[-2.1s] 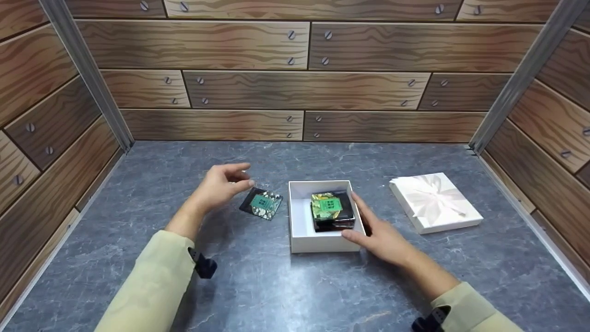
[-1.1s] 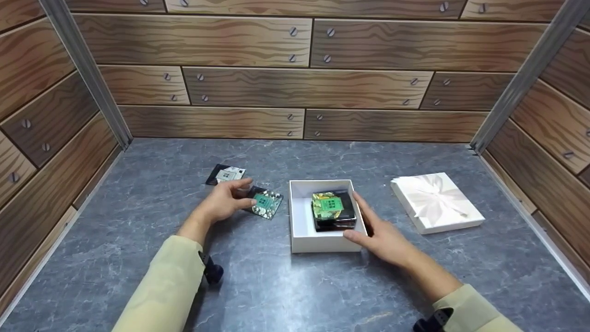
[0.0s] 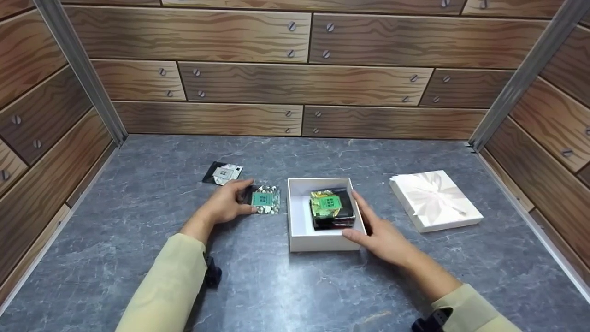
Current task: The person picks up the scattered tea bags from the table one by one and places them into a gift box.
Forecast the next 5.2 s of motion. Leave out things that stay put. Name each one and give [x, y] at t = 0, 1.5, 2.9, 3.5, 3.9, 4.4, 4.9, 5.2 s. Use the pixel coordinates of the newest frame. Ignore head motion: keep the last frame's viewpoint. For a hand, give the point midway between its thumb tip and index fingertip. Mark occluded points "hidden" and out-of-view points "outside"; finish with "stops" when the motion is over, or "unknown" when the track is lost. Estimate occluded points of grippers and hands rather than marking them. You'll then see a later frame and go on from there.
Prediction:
teal and black floral tea bag: [261, 198] [259, 199] [294, 179] [322, 198] [328, 201] [333, 202] [333, 202] [326, 201]
left hand: [265, 198] [266, 201] [298, 181] [327, 196] [331, 203] [336, 204] stops

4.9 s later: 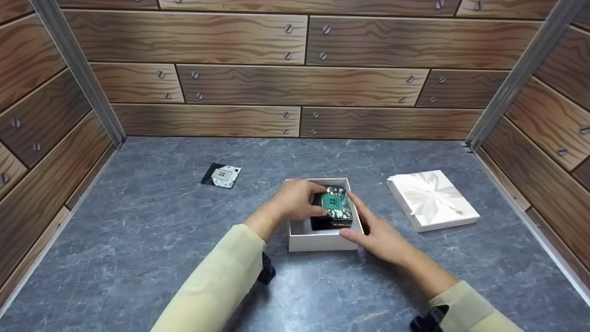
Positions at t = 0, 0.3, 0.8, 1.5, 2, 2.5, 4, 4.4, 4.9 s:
teal and black floral tea bag: [331, 202] [324, 201] [312, 203] stops
white and black tea bag: [221, 175] [221, 175] [221, 175] [221, 175] [223, 175] [223, 175] [224, 186] [233, 181] [273, 175]
left hand: [335, 204] [334, 206] [333, 198] [252, 159] [228, 169] [228, 173] [236, 189] [244, 184] [281, 179]

